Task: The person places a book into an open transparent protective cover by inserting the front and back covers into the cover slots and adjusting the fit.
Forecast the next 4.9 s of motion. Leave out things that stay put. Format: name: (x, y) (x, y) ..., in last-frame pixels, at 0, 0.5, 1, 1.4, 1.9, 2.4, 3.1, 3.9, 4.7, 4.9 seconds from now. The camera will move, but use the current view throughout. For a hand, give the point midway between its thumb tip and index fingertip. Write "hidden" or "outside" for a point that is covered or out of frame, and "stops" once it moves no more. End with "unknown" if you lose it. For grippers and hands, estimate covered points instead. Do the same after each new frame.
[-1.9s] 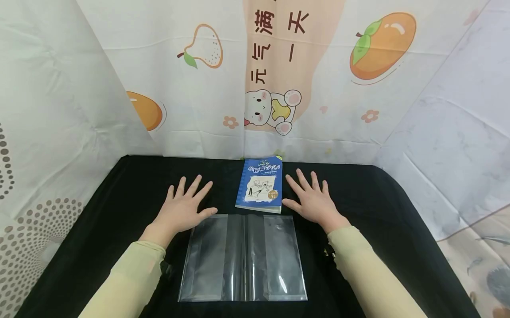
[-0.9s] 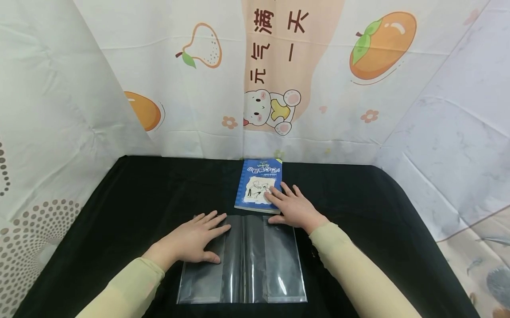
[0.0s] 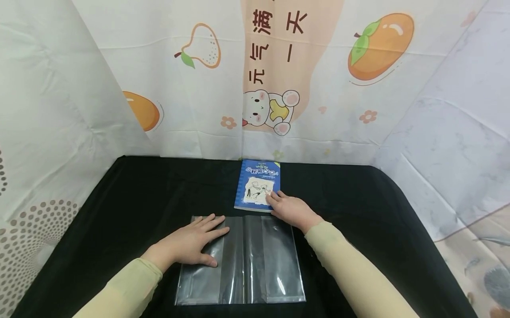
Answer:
blue paperback book: (258, 185) (259, 186) (263, 188) (266, 194) stops
transparent plastic book cover: (241, 257) (241, 256) (240, 254) (239, 252) (238, 249) stops
right hand: (273, 206) (277, 203) (284, 208) (291, 212) (295, 213) (295, 214) (291, 199) (289, 207) (294, 202) (294, 202)

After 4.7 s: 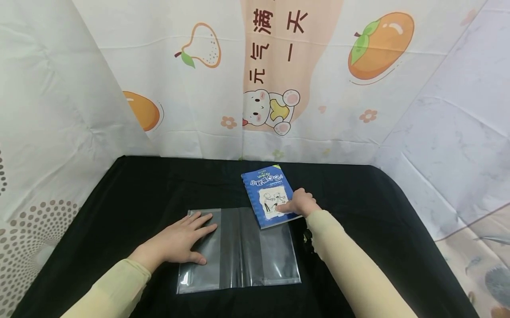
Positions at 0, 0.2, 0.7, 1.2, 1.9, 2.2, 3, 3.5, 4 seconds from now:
blue paperback book: (269, 196) (269, 196) (269, 195) (270, 195) (270, 195) (270, 194) (270, 189) (275, 184) (280, 183)
right hand: (295, 202) (295, 201) (294, 200) (295, 198) (292, 200) (292, 197) (289, 191) (294, 187) (298, 186)

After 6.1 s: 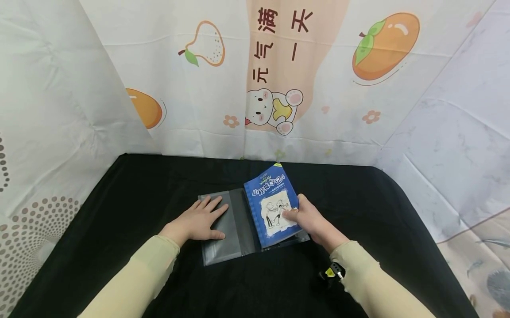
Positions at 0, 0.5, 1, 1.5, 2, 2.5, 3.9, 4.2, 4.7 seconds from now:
right hand: (292, 207) (290, 209) (291, 211) (293, 214) (296, 217) (299, 218) (299, 224) (298, 224) (298, 220)

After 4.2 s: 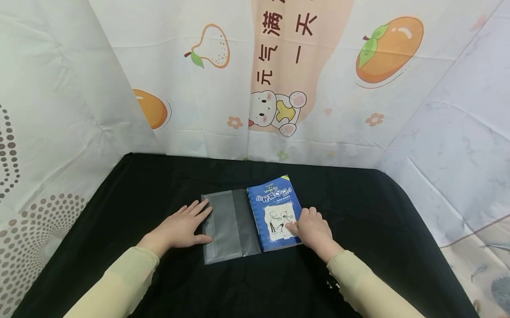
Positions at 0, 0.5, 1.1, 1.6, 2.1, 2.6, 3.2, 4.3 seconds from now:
right hand: (301, 225) (300, 221) (298, 213) (292, 206) (283, 207) (268, 216) (259, 223) (253, 223)

